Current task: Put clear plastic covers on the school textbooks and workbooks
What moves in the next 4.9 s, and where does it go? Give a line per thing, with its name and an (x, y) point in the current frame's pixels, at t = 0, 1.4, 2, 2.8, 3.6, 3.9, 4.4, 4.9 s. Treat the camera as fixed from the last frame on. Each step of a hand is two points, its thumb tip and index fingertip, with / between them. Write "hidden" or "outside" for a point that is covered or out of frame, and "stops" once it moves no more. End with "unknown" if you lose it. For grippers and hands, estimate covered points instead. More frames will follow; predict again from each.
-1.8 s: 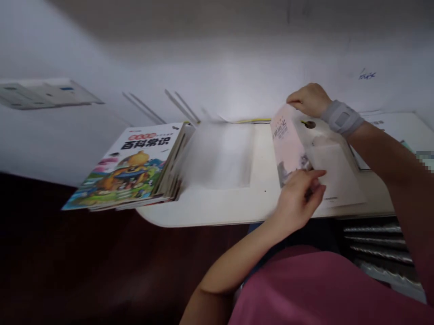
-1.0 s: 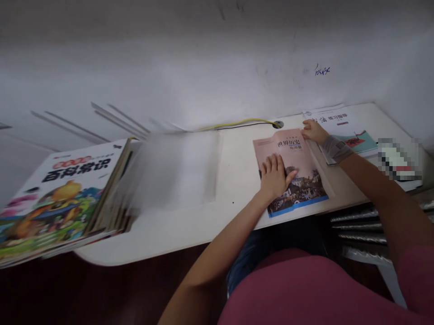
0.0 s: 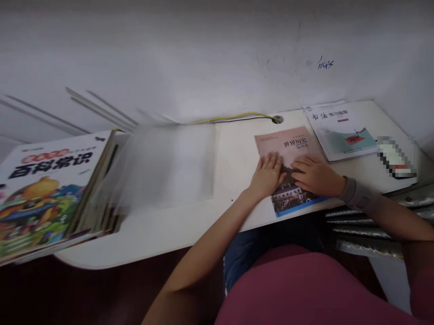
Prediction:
pink history book in clear cover: (292, 169) (286, 169) (286, 171) (284, 171) (284, 161) (339, 136) (337, 131) hidden
left hand: (284, 174)/(280, 158) (282, 162)/(270, 148) (310, 208)/(312, 186) (258, 179)/(250, 169) (266, 181)/(262, 170) (326, 153)/(319, 144) (336, 141)/(330, 132) unknown
right hand: (298, 184)/(297, 181) (289, 136)/(289, 131) (281, 153)/(275, 143) (319, 195)/(316, 180) (329, 186)/(322, 175) (319, 187)/(315, 179) stops

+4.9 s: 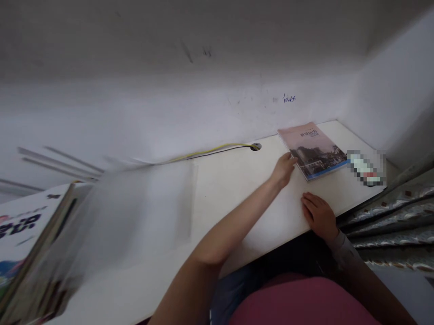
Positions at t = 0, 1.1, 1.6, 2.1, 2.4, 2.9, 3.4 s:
clear plastic book cover: (139, 215) (139, 215) (139, 216) (139, 218) (132, 217) (215, 195) (234, 205)
right hand: (304, 208)/(299, 200) (281, 218)/(277, 207) (281, 218)/(278, 207) (281, 218)/(277, 207) (282, 217)/(278, 206) (246, 225)/(255, 193) (302, 208)/(289, 199)

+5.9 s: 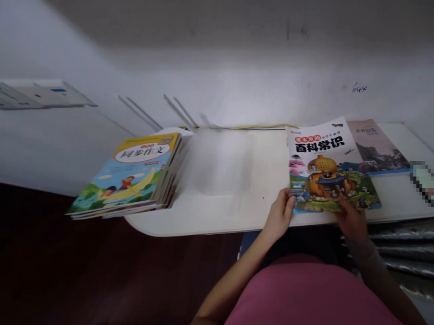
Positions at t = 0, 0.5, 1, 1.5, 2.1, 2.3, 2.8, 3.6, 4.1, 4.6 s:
white encyclopedia book with cartoon house: (329, 168) (329, 170) (326, 173) (322, 175) (321, 175) (321, 176) (313, 173) (306, 175) (308, 176) (309, 177)
left hand: (293, 198)/(293, 191) (292, 207)/(287, 186) (303, 211)/(296, 188) (303, 210)/(296, 189) (304, 213)/(297, 189) (304, 213)/(297, 189) (269, 195)/(262, 175) (259, 192)/(256, 177) (274, 204)/(273, 192) (277, 205)/(272, 187)

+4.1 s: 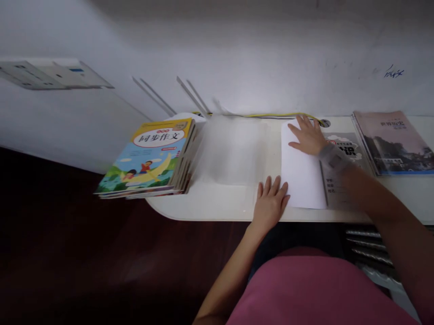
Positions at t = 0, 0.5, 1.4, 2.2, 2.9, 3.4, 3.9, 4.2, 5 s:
clear plastic book cover: (271, 162) (271, 162) (271, 162) (271, 162) (271, 162) (271, 162) (279, 167) stops
white encyclopedia book with cartoon house: (323, 172) (324, 172) (319, 170) (316, 170) (313, 171) (313, 171) stops
left hand: (287, 197)/(286, 185) (291, 198)/(285, 180) (282, 198)/(289, 182) (319, 205)/(315, 186) (324, 205)/(319, 186) (319, 204)/(319, 186) (318, 203)/(314, 184) (313, 199)/(311, 183) (310, 200)/(309, 183)
right hand: (289, 144)/(289, 128) (288, 143)/(293, 133) (301, 135)/(301, 124) (298, 158)/(295, 146) (298, 157)/(298, 140) (295, 159)/(297, 141) (295, 158)/(297, 138) stops

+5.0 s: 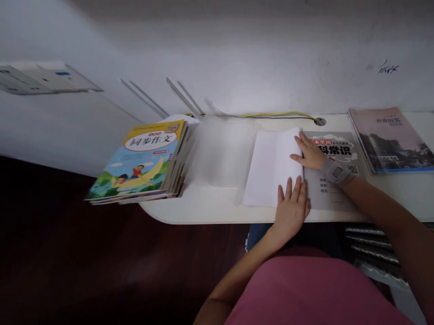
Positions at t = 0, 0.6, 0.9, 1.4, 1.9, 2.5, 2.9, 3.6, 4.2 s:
left hand: (306, 200)/(304, 183) (306, 204)/(307, 186) (306, 204)/(307, 187) (308, 204)/(307, 187) (308, 204)/(306, 186) (309, 204)/(306, 186) (308, 207)/(304, 187) (254, 186)/(245, 173) (231, 191)/(233, 178)
right hand: (290, 157)/(295, 137) (289, 163)/(291, 142) (289, 163)/(290, 142) (289, 163)/(291, 142) (289, 162)/(291, 141) (288, 162)/(292, 141) (289, 162)/(291, 142) (289, 161)/(291, 143) (281, 203)/(281, 176)

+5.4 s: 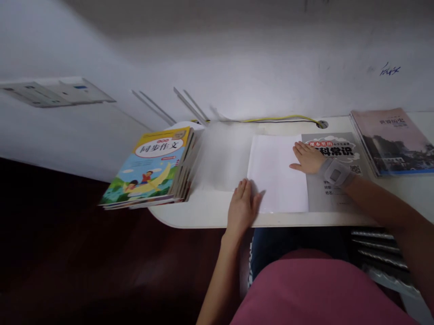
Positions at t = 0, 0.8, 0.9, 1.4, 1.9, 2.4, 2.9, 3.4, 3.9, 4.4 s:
clear plastic book cover: (275, 173) (274, 173) (274, 173) (272, 172) (272, 172) (284, 165) (277, 176) (338, 176) stops
white encyclopedia book with cartoon house: (306, 173) (305, 173) (305, 172) (302, 172) (308, 173) (278, 168) (268, 177) stops
left hand: (260, 196)/(251, 182) (268, 203)/(251, 184) (267, 203)/(251, 184) (313, 213)/(312, 188) (312, 211)/(310, 189) (231, 169)/(253, 169) (247, 186)/(250, 177) (245, 194)/(240, 185) (246, 188)/(243, 184) (243, 187)/(233, 174)
right hand: (289, 165)/(291, 148) (260, 144)/(260, 133) (276, 147)/(275, 136) (390, 185)/(382, 179) (368, 182)/(372, 186) (251, 177)/(268, 175) (263, 173)/(274, 185) (364, 191)/(366, 176) (280, 221)/(275, 205) (266, 216)/(264, 209)

